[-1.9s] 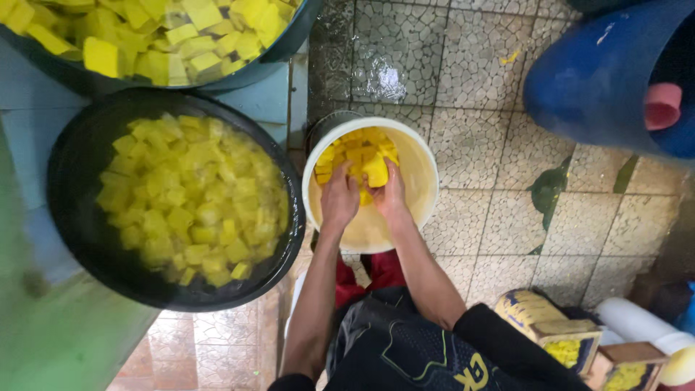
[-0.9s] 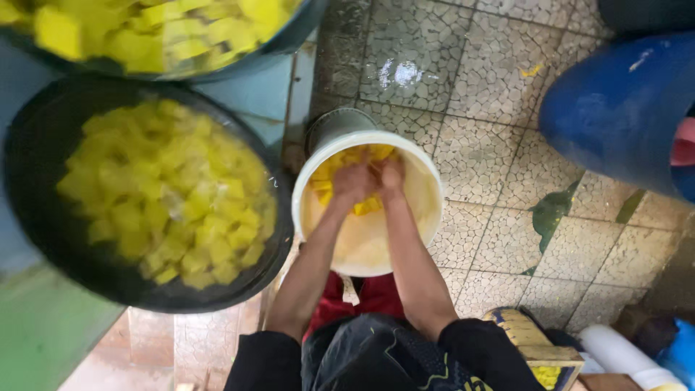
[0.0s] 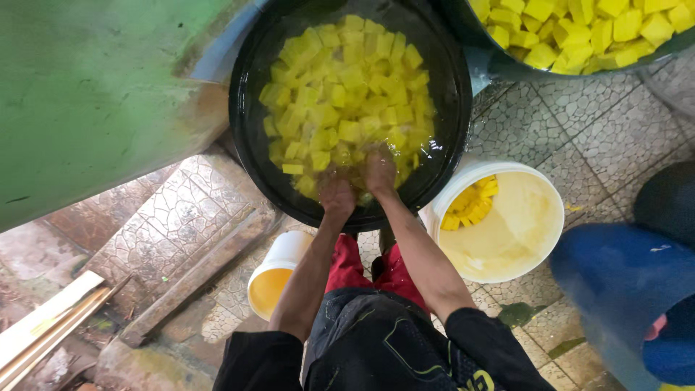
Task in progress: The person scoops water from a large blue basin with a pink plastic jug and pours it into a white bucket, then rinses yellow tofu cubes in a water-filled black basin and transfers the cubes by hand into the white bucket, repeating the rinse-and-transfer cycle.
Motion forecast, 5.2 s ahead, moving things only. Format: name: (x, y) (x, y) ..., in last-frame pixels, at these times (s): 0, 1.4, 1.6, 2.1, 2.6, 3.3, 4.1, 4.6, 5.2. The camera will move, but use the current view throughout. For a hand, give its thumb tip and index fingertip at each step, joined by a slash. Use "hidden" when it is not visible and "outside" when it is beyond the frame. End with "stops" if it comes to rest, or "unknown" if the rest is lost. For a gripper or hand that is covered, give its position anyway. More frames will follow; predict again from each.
second stack of yellow tofu cubes: hidden (302, 141) (301, 131) (314, 143) (325, 153) (490, 175) (470, 188) hidden hidden
left hand: (355, 182)/(346, 164) (287, 132)/(296, 121) (278, 123)/(289, 110) (290, 128)/(307, 121) (292, 138)/(317, 126) (442, 127)/(493, 134) (392, 193)/(389, 180) (346, 179)/(343, 165) (345, 127)/(336, 121)
right hand: (350, 156)/(361, 137) (291, 49)/(299, 23) (294, 89)/(305, 61) (342, 76)/(342, 67) (359, 123)/(370, 105) (487, 214)/(570, 167) (462, 182)/(481, 171) (482, 176)/(497, 167) (343, 126)/(360, 99)

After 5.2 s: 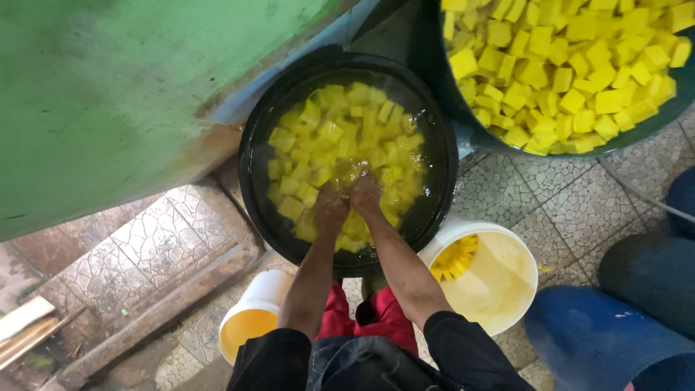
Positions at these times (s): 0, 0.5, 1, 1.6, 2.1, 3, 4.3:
third stack of yellow tofu cubes: hidden (333, 197) (336, 188) (314, 182) (314, 202) (400, 202) (446, 255)
left hand: (344, 179)/(336, 174) (319, 176)/(327, 168) (330, 168)/(335, 163) (291, 164)/(316, 158) (294, 192)/(311, 180) (358, 179)/(402, 170) (357, 213)/(344, 200)
right hand: (342, 179)/(360, 156) (350, 163)/(354, 152) (376, 111)/(393, 98) (322, 133)/(327, 107) (331, 159)/(340, 147) (398, 240)/(450, 199) (468, 243)/(486, 240)

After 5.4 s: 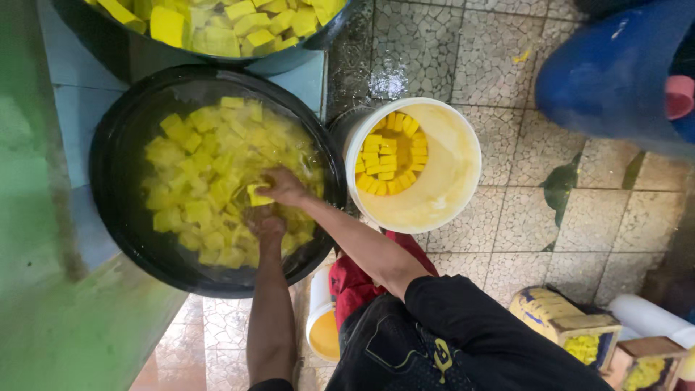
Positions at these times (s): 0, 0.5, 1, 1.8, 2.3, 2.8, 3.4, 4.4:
yellow tofu cube: (260, 194) (385, 156) (396, 145) hidden hidden hidden hidden hidden
fourth stack of yellow tofu cubes: hidden hidden hidden hidden (268, 210) (265, 229) (252, 236) (259, 219)
left hand: (280, 199)/(263, 191) (277, 199)/(262, 187) (279, 199)/(266, 195) (275, 209)/(260, 203) (267, 205)/(253, 195) (261, 225)/(250, 214) (224, 218)/(240, 213) (235, 218)/(244, 201)
right hand: (242, 190)/(249, 169) (383, 148)/(389, 132) (382, 121)/(385, 121) (380, 139)/(381, 114) (338, 170)/(335, 155) (277, 206)/(271, 184) (243, 194)/(228, 180) (232, 143)/(220, 110)

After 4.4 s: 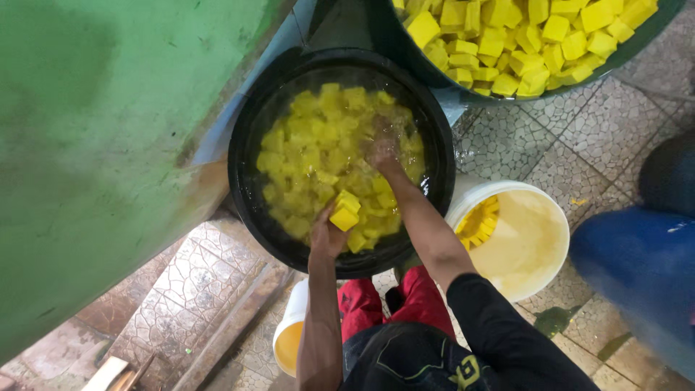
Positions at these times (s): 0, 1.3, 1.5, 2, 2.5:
fourth stack of yellow tofu cubes: (345, 211) (503, 234) (513, 237) (473, 215) (467, 218)
yellow tofu cube: hidden (479, 253) (477, 258) (424, 272) (412, 260)
left hand: (329, 198)/(341, 188) (484, 248)/(479, 228) (471, 246)/(478, 239) (423, 268)/(425, 255) (411, 256)/(412, 242)
right hand: (361, 137)/(368, 107) (508, 235)/(528, 224) (525, 238)/(525, 226) (465, 211)/(482, 200) (448, 225)/(452, 227)

